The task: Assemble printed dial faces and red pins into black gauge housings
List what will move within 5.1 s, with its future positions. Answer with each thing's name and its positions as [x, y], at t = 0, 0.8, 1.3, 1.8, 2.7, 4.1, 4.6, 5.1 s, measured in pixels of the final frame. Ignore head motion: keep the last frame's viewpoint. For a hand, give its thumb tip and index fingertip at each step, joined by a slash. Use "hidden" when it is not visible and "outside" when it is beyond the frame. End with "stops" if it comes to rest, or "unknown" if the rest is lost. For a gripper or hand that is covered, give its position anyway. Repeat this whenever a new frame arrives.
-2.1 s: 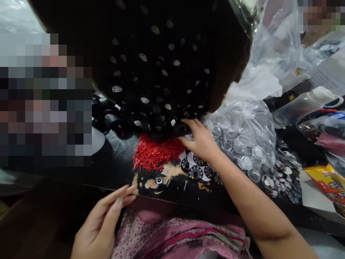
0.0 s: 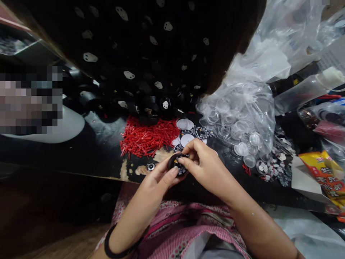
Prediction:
black gauge housing: [177, 165] [117, 165] [120, 165] [123, 165] [122, 168] [152, 159] [168, 156] [165, 161]
printed black dial face: [180, 165] [119, 164] [122, 164] [125, 164] [122, 167] [152, 159] [170, 156] [174, 156]
red pointer pin: hidden hidden hidden [242, 172] hidden [174, 158] [172, 162] [175, 160]
left hand: [177, 165]/[178, 153] [116, 162]/[121, 155] unknown
right hand: [180, 159]/[182, 156] [146, 153]/[149, 151] [160, 160]/[161, 159] [242, 168]/[245, 172] [153, 158]/[155, 158] [174, 157]/[179, 161] [176, 160]/[177, 166] [175, 166]/[181, 176]

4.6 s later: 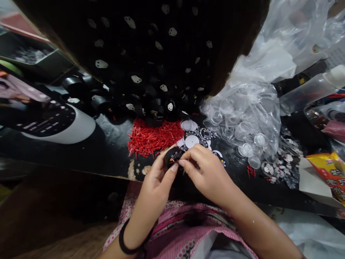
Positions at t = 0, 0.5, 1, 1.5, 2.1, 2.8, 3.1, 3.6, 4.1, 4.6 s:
black gauge housing: [174, 156] [171, 161] [179, 161] [187, 156] [195, 157] [188, 147] [189, 153] [151, 180] hidden hidden
black gauge housing: hidden hidden hidden hidden hidden hidden hidden hidden [157, 120] [141, 117]
printed black dial face: [176, 156] [180, 156] [184, 156] [187, 157] [195, 157] [188, 146] [190, 153] hidden hidden hidden
red pointer pin: [177, 162] [181, 160] [184, 159] [187, 158] [195, 156] hidden hidden hidden hidden hidden
clear round plastic cover: hidden hidden hidden [234, 118] [231, 121] [190, 140] [189, 152] hidden hidden hidden
left hand: [177, 162]/[175, 148] [177, 166]/[174, 153] [174, 165]/[176, 158] [182, 153]/[181, 147] [190, 152]/[192, 148] [180, 145]/[189, 144] [190, 151]/[190, 143] [150, 183]/[149, 170] [164, 124]/[160, 112] [126, 109]/[133, 106]
right hand: [182, 160]/[182, 166] [181, 166]/[187, 176] [183, 161]/[182, 164] [233, 124]/[231, 116] [225, 126]/[231, 115] [190, 153]/[187, 143] [197, 145]/[192, 146] [182, 144]/[186, 155] [183, 161]/[186, 168] [195, 139]/[196, 139]

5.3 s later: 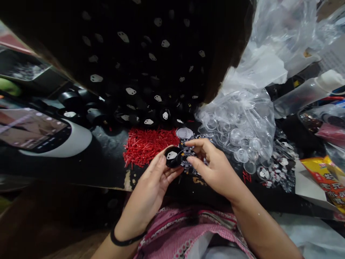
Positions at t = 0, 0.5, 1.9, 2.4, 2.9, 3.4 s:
black gauge housing: [173, 156] [179, 159] [153, 159] [144, 158] [141, 160] [163, 159]
printed black dial face: [187, 153] [182, 159] [154, 159] [145, 158] [142, 160] [164, 159]
red pointer pin: hidden hidden [167, 154] [167, 159] [163, 158] [166, 164]
left hand: [164, 154]/[172, 149] [174, 161]/[175, 151] [152, 160]/[153, 152] [146, 158]/[149, 152] [144, 159]/[145, 148] [164, 165]/[162, 155]
right hand: [189, 157]/[183, 145] [184, 153]/[189, 153] [168, 156]/[171, 156] [169, 157]/[168, 159] [163, 159]/[168, 163] [169, 163]/[171, 169]

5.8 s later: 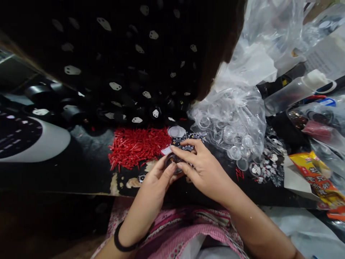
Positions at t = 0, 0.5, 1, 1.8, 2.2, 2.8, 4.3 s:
black gauge housing: [174, 164] [159, 177] hidden hidden hidden hidden hidden
black gauge housing: hidden hidden [159, 142] [155, 166] [155, 163] [167, 165] [135, 171]
printed black dial face: hidden hidden hidden [185, 150] [180, 154] [168, 165] [137, 171]
clear round plastic cover: [175, 162] [161, 179] hidden hidden hidden hidden hidden
left hand: [175, 161]/[178, 151] [167, 179]/[164, 163] unknown
right hand: [180, 161]/[170, 149] [161, 147]/[167, 157] [161, 148]/[160, 140] [187, 148]/[190, 150] [184, 157]/[179, 147] [172, 161]/[179, 166] [160, 165]/[161, 168]

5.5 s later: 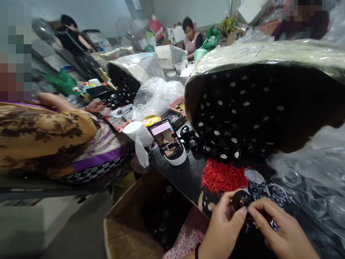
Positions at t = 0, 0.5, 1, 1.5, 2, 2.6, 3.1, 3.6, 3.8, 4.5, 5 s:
black gauge housing: [242, 201] [245, 205] [244, 207] [248, 205] [258, 210] [259, 214] [249, 217] hidden hidden hidden hidden
black gauge housing: [237, 155] [237, 155] [237, 155] [237, 155] [237, 155] [237, 155] [237, 155] [240, 154] [246, 157] [236, 203] [237, 199]
printed black dial face: [244, 201] hidden hidden hidden [259, 210] [259, 216] hidden hidden hidden hidden hidden
red pointer pin: [246, 207] hidden hidden hidden [258, 209] hidden hidden hidden hidden hidden hidden
clear round plastic cover: hidden hidden hidden hidden outside [258, 212] hidden hidden hidden hidden hidden
left hand: [249, 208]/[247, 198] [249, 213]/[249, 202] [247, 220]/[251, 202] [245, 208]/[242, 195] [255, 203]/[259, 204] [259, 211]/[258, 201] [255, 223]/[252, 208] [197, 210]/[194, 193] [218, 205]/[216, 193] [231, 193]/[239, 190] [234, 196]/[240, 191]
right hand: [252, 210]/[253, 221] [253, 216]/[254, 225] [253, 215]/[257, 233] [254, 208]/[251, 209] [333, 201]/[332, 193] [262, 209]/[253, 199] [252, 194]/[250, 212] [245, 159]/[239, 146] [246, 164]/[244, 151] [269, 205]/[264, 200] [266, 204]/[262, 198]

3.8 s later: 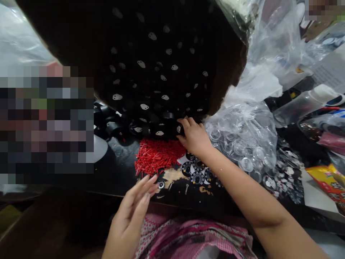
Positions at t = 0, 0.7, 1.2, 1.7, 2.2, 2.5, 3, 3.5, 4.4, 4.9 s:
black gauge housing: [180, 129] [171, 176] [172, 172] [184, 176] [166, 183] [157, 179] [152, 183] [161, 175] [173, 175] [175, 174]
printed black dial face: hidden [195, 167] [191, 169] [185, 177] [168, 182] [158, 179] [152, 183] [162, 174] hidden hidden
left hand: [147, 190]/[148, 177] [162, 170]/[172, 163] [165, 172]/[173, 164] [180, 178]/[182, 167] [170, 184]/[169, 174] [157, 179]/[160, 170] [151, 181]/[155, 173] [161, 174]/[166, 168] [177, 179]/[175, 171] [173, 179]/[172, 167]
right hand: [179, 135]/[177, 122] [198, 165]/[195, 162] [193, 166]/[191, 162] [187, 171]/[188, 171] [184, 172]/[181, 172] [177, 165]/[179, 165] [175, 166]/[177, 166] [178, 175]/[180, 175] [180, 179]/[184, 189] [181, 175]/[180, 176]

